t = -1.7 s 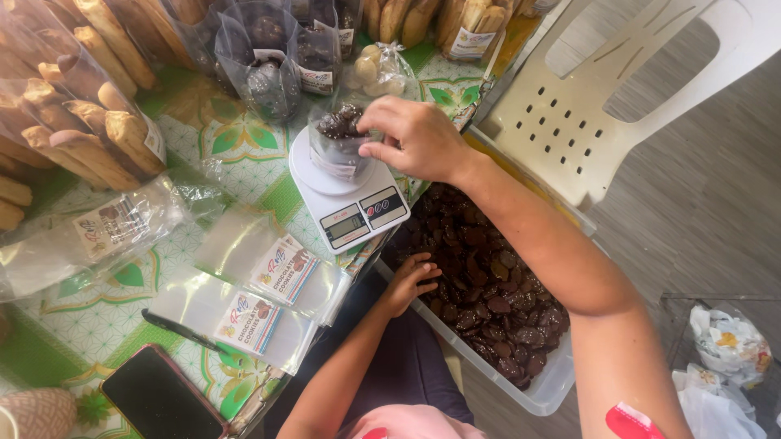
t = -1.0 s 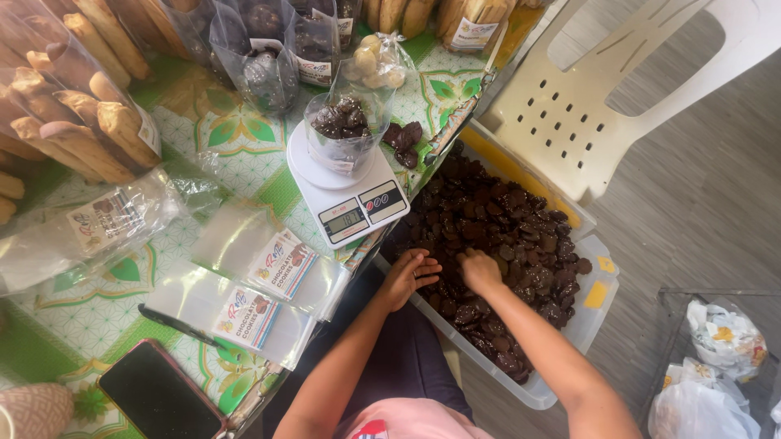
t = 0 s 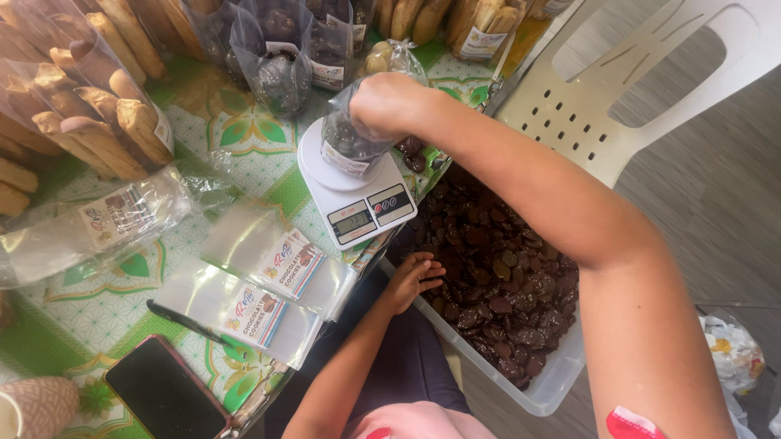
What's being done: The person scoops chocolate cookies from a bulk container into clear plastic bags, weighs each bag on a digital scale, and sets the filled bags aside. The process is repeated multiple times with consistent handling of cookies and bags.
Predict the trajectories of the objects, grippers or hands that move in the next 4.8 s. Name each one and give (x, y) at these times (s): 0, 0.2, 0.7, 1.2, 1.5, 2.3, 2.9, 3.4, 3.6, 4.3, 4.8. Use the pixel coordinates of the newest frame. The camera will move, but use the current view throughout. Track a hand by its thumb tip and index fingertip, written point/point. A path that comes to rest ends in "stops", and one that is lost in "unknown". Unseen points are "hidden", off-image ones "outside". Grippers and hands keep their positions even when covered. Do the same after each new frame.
right hand: (379, 126)/(377, 130) (401, 90)/(400, 85) (416, 114)/(406, 94) (370, 143)/(369, 143) (371, 141)/(375, 136) (443, 77)/(448, 56) (509, 64)/outside (376, 116)/(363, 120) (370, 117)/(350, 112) (387, 125)/(364, 113) (376, 113)/(374, 113)

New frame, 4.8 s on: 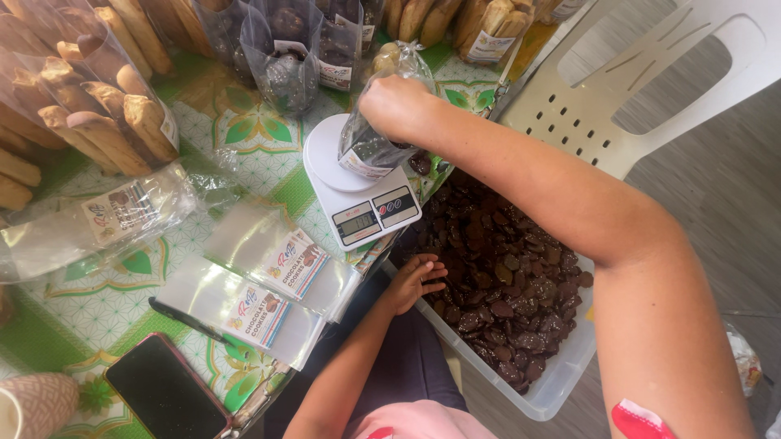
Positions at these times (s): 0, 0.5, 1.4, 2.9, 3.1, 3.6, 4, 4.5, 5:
single chocolate cookie: hidden hidden hidden hidden hidden hidden (418, 85) (367, 114) hidden
left hand: (429, 264)/(436, 258) (398, 194)/(332, 177) (466, 232)/(475, 229) (430, 243)/(424, 222) (428, 244)/(425, 229) (432, 252)/(430, 241) (433, 255)/(432, 245) (435, 254)/(430, 243) (431, 251)/(430, 236)
right hand: (385, 115)/(383, 115) (359, 119)/(345, 118) (485, 235)/(474, 211) (470, 223)/(465, 215) (475, 249)/(474, 226) (470, 237)/(472, 224) (431, 98)/(434, 79) (466, 42)/(470, 24) (494, 83)/(495, 70)

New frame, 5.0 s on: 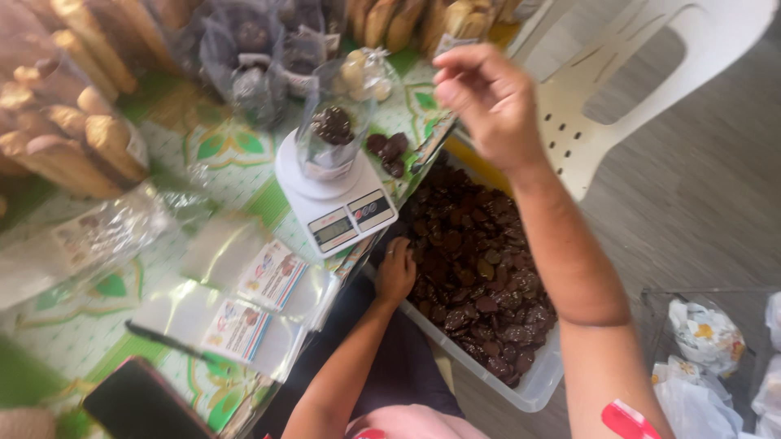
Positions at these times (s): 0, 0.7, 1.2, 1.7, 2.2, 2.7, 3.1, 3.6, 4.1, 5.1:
clear labeled bag of chocolate cookies: (330, 134) (330, 134) (330, 134) (330, 134) (330, 134) (312, 150) (352, 235) (126, 89) (147, 83) (147, 83)
clear labeled plastic cookie bag: (262, 271) (262, 271) (262, 271) (262, 271) (262, 271) (262, 271) (262, 271) (262, 271) (293, 283) (468, 325)
left hand: (410, 254)/(407, 240) (410, 254)/(407, 241) (411, 256)/(411, 242) (367, 300)/(356, 274) (289, 314)/(238, 276) (317, 293)/(250, 247) (312, 292)/(258, 249) (301, 289)/(259, 248) (333, 294)/(285, 262) (458, 270)/(457, 303)
right hand: (436, 86)/(434, 74) (392, 140)/(408, 69) (372, 161)/(381, 84) (384, 165)/(394, 88) (404, 154)/(413, 92) (331, 172)/(341, 156) (281, 153)/(299, 143) (129, 92)/(99, 36) (318, 277)/(311, 254) (483, 300)/(486, 320)

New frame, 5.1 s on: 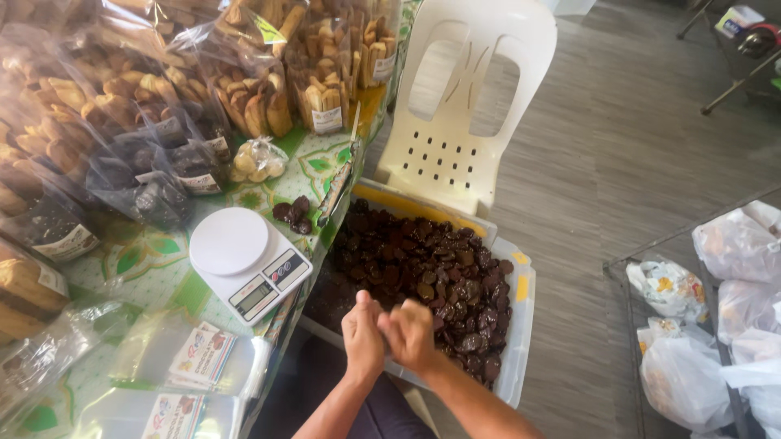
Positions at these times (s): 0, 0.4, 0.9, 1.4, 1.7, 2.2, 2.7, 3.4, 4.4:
clear labeled plastic cookie bag: (388, 341) (411, 342) (405, 323) (406, 322) (403, 318) (392, 312) (390, 310) (390, 311) (413, 269)
left hand: (360, 293)/(370, 323) (392, 311)/(396, 314) (387, 300)/(394, 302) (391, 307)/(396, 310) (403, 313)/(405, 313) (409, 315)/(407, 318) (408, 315)/(405, 317) (401, 323)/(399, 325) (387, 305)/(394, 286)
right hand: (377, 311)/(393, 329) (413, 289)/(413, 306) (407, 322)/(401, 298) (421, 331)/(411, 313) (418, 326)/(413, 310) (415, 326)/(415, 320) (419, 319)/(416, 323) (413, 315)/(413, 302) (428, 299)/(425, 286)

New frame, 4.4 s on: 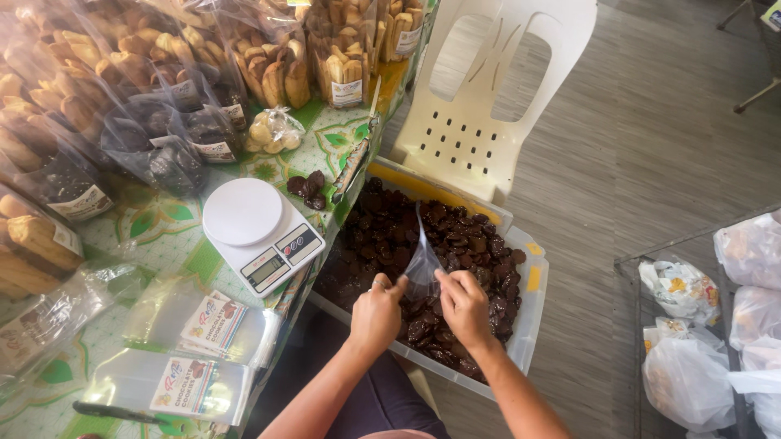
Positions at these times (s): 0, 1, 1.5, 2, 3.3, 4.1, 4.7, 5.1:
clear labeled plastic cookie bag: (421, 259) (388, 265) (402, 324) (425, 337) (432, 350) (373, 317) (366, 315) (359, 312)
left hand: (393, 294)/(401, 275) (420, 303)/(431, 271) (448, 359)/(460, 322) (404, 366)/(421, 299) (418, 335)/(423, 308) (336, 284)/(370, 277) (330, 286)/(367, 278) (326, 285)/(364, 276)
right hand: (435, 290)/(433, 277) (401, 289)/(389, 273) (381, 328)/(375, 307) (405, 332)/(393, 335) (419, 339)/(394, 330) (379, 234)/(398, 207) (422, 242)/(423, 233) (425, 247)/(425, 236)

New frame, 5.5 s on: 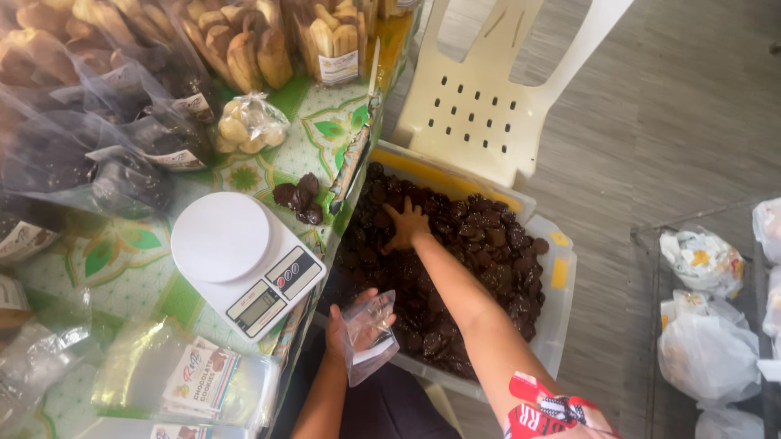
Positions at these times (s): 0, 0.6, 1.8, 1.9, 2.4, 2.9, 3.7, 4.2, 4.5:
clear labeled plastic cookie bag: (369, 335) (370, 315) (385, 256) (385, 255) (394, 258) (408, 249) (420, 247) (403, 260) (367, 271)
handful of chocolate cookies: hidden hidden (441, 216) (423, 220) (435, 224) (437, 220) (435, 238) (405, 266) (366, 275)
left hand: (330, 302)/(374, 288) (334, 300)/(381, 284) (337, 258)/(374, 250) (338, 254)/(376, 247) (349, 249)/(387, 250) (363, 241)/(404, 246) (373, 235)/(415, 235) (361, 260)/(403, 248) (327, 261)/(372, 246)
right hand: (387, 255)/(386, 203) (395, 269)/(384, 237) (447, 230)/(416, 187) (426, 240)/(404, 190) (427, 249)/(414, 207) (432, 235)/(431, 198) (452, 207)/(457, 184) (483, 223)/(480, 218) (410, 302)/(398, 261)

